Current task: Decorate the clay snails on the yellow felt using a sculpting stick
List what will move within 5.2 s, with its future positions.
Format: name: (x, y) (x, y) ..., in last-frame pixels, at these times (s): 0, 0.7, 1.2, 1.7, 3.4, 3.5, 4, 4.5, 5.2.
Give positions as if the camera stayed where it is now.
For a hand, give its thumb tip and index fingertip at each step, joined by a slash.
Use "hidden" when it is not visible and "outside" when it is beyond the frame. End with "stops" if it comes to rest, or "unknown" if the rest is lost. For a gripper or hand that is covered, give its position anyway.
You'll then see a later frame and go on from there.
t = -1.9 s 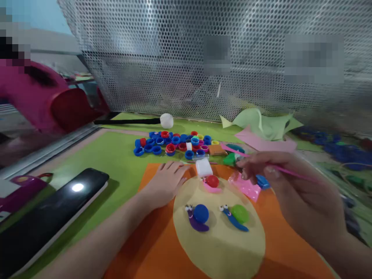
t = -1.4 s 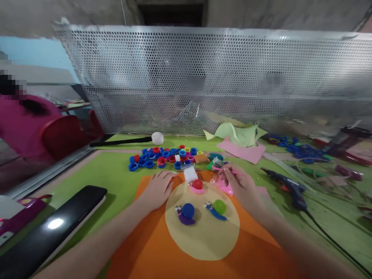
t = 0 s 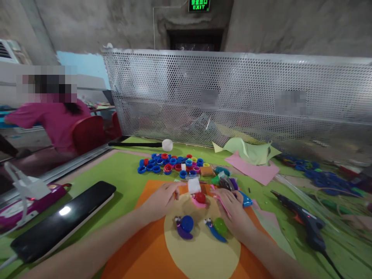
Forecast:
pink sculpting stick: (216, 191) (214, 236) (215, 242) (210, 242) (234, 204) (234, 202) (232, 202) (229, 206) (230, 216)
white clay packet: (194, 185) (194, 185) (194, 185) (195, 184) (185, 178) stops
left hand: (176, 193)/(185, 189) (174, 198)/(187, 191) (176, 195)/(185, 182) (188, 207)/(192, 183) (180, 204)/(178, 211) (185, 212)/(181, 216) (177, 205)/(173, 212) (171, 197)/(166, 194) unknown
right hand: (212, 200)/(210, 193) (222, 252)/(211, 254) (215, 256)/(221, 269) (212, 247)/(218, 264) (229, 195)/(223, 197) (233, 193)/(225, 196) (231, 197)/(219, 193) (225, 199)/(218, 198) (220, 206)/(214, 208)

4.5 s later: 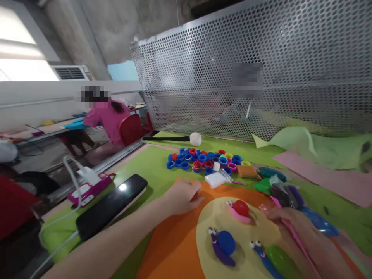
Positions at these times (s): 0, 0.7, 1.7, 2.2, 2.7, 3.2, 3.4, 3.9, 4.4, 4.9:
pink sculpting stick: (295, 236) (305, 261) (292, 245) (284, 230) (299, 203) (321, 208) (320, 212) (285, 217) (283, 210) (282, 209)
white clay packet: (217, 179) (217, 179) (217, 179) (217, 179) (219, 178) (205, 185) (205, 185) (200, 187) (202, 194) (204, 202)
right hand: (287, 222)/(273, 218) (277, 231)/(265, 230) (276, 227)/(261, 210) (287, 222)/(272, 195) (293, 216)/(308, 187) (296, 216)/(307, 192) (298, 218)/(292, 204) (284, 214)/(271, 209) (282, 214)/(270, 209) (281, 214)/(269, 209)

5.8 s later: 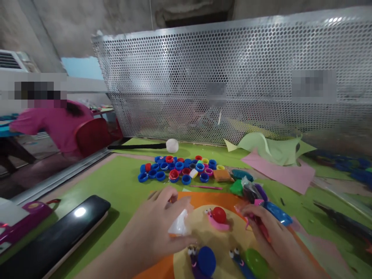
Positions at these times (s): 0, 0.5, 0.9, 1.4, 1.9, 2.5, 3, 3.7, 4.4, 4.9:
pink sculpting stick: (251, 215) (250, 205) (246, 206) (250, 226) (250, 226) (250, 226) hidden hidden hidden hidden
white clay packet: (180, 223) (178, 220) (179, 222) (176, 205) (171, 200) (164, 194) stops
black clay packet: (252, 192) (252, 192) (252, 192) (252, 192) (256, 196) (239, 230) (231, 246) (227, 256) (225, 251) (240, 228)
left hand: (194, 239)/(188, 204) (192, 233)/(186, 199) (194, 237)/(186, 203) (187, 218)/(182, 192) (170, 202)/(181, 186) (195, 242)/(213, 231) (202, 244)/(218, 229) (205, 248)/(196, 188) (206, 242)/(197, 193) (198, 217)/(185, 184)
right hand: (251, 219)/(242, 214) (254, 220)/(240, 217) (255, 223)/(237, 218) (259, 211)/(254, 193) (256, 201)/(260, 190) (253, 245)/(251, 232) (253, 260)/(243, 253) (252, 276)/(237, 271) (253, 274)/(239, 264) (256, 243)/(249, 237)

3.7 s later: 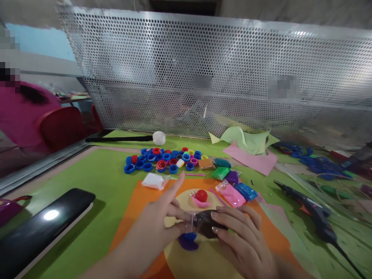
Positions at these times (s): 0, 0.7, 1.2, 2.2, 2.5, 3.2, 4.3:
black clay packet: (206, 223) (205, 219) (217, 202) (222, 194) (222, 193) (223, 192) (211, 221)
left hand: (189, 220)/(182, 174) (190, 216)/(183, 177) (184, 196)/(173, 172) (183, 199)/(179, 173) (177, 188)/(179, 172) (186, 199)/(181, 178) (191, 216)/(195, 222)
right hand: (224, 233)/(214, 232) (224, 231)/(215, 226) (229, 211)/(224, 207) (229, 202)/(228, 194) (228, 200)/(228, 192) (229, 201)/(229, 192) (227, 228)/(220, 228)

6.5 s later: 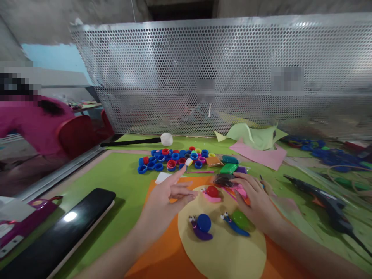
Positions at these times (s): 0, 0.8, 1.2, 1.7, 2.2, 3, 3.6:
left hand: (198, 192)/(192, 174) (202, 197)/(200, 185) (203, 211)/(194, 180) (201, 198)/(198, 184) (199, 196)/(201, 185) (201, 221)/(204, 186) (195, 207)/(204, 185)
right hand: (239, 190)/(231, 184) (239, 186)/(230, 176) (233, 188)/(229, 184) (234, 189)/(234, 193) stops

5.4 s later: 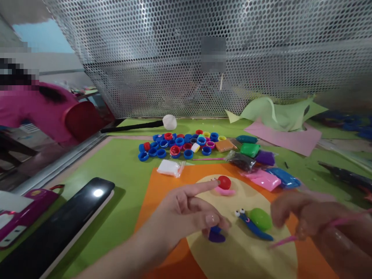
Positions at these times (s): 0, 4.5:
left hand: (221, 217)/(220, 183) (237, 246)/(230, 208)

